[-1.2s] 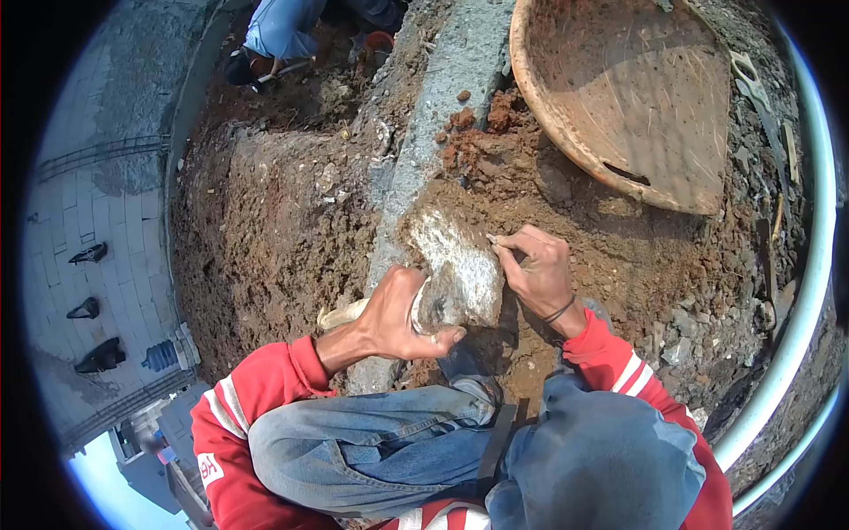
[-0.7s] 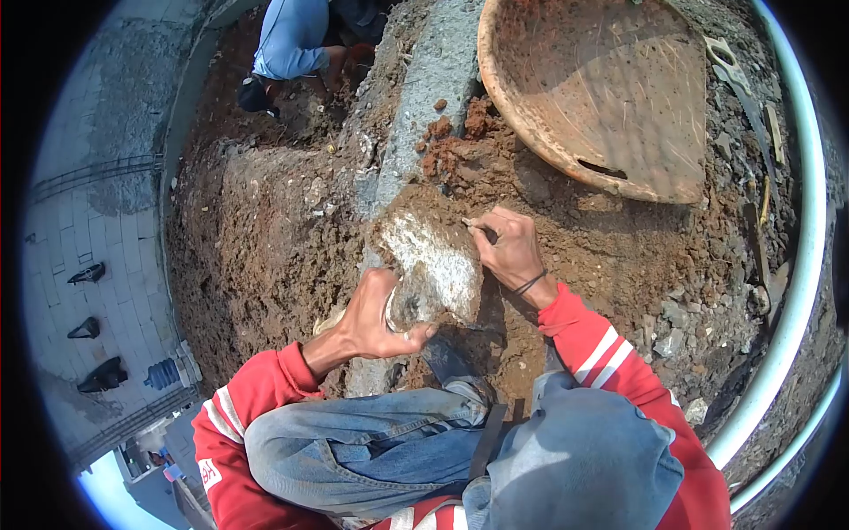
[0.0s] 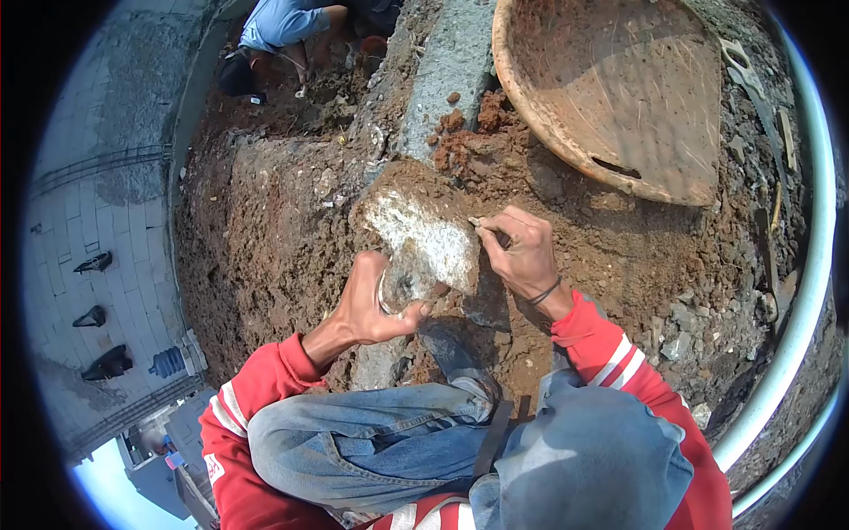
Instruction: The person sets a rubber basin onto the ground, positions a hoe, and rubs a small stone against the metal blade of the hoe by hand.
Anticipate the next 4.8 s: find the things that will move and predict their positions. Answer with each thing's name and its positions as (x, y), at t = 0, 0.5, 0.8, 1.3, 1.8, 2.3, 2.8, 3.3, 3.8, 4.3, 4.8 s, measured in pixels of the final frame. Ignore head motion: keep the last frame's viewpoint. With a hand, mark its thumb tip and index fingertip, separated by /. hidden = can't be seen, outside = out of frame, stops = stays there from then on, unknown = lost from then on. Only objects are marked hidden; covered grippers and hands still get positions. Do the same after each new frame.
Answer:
muddy hoe with wooden handle: (417, 246) (418, 257) (416, 257) (420, 260) (426, 254) (427, 263) (437, 270) (439, 271) (438, 272) (435, 262) (446, 276)
small stone: (474, 221) (476, 232) (473, 219) (470, 231) (465, 200) (479, 220) (489, 206) (467, 209) (478, 205) (454, 213) (474, 194)
left hand: (421, 297)/(379, 286) (416, 313)/(376, 297) (418, 321)/(377, 302) (418, 321)/(375, 301) (424, 315)/(380, 295) (424, 330)/(383, 303) (429, 334)/(396, 307) (431, 334)/(399, 307) (430, 335)/(400, 308) (434, 326)/(402, 298) (438, 342)/(412, 313)
right hand: (483, 227)/(484, 222) (489, 234)/(489, 228) (484, 221)/(484, 217) (484, 232)/(482, 226) (475, 202)/(474, 196) (488, 220)/(489, 215) (499, 210)/(499, 207) (478, 214)/(480, 210) (487, 204)/(487, 199) (467, 216)/(468, 209) (485, 196)/(487, 194)

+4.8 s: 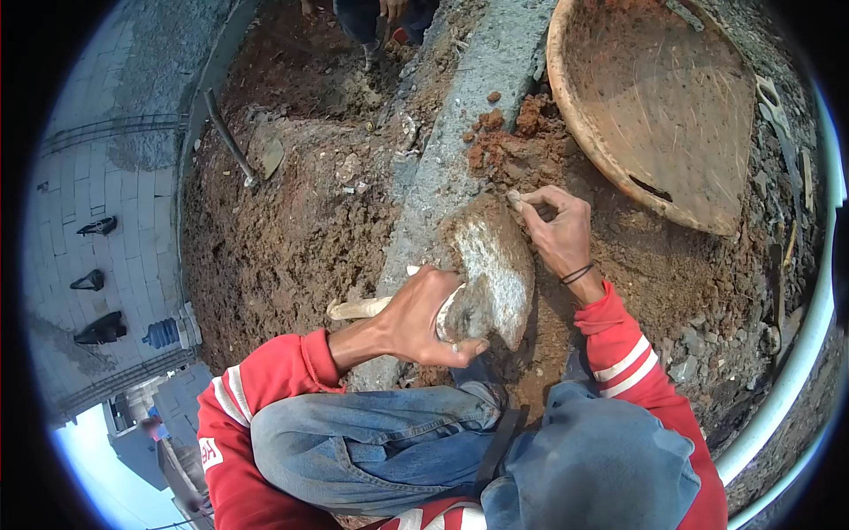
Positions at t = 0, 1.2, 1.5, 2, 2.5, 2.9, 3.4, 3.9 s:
small stone: (513, 197) (506, 189) (504, 192) (488, 200) (508, 192) (510, 200) (471, 207) (505, 259)
left hand: (469, 346)/(443, 313) (469, 351)/(439, 315) (472, 343)/(441, 308) (476, 339)/(455, 302) (470, 339)/(448, 305) (474, 338)/(447, 306) (480, 337)/(467, 305) (488, 327)/(472, 295)
right hand: (524, 201)/(526, 199) (514, 190)/(517, 188) (513, 194)/(516, 187) (502, 206)/(502, 202) (518, 201)/(517, 194) (520, 200)/(522, 204) (474, 209)/(471, 205) (518, 262)/(511, 250)

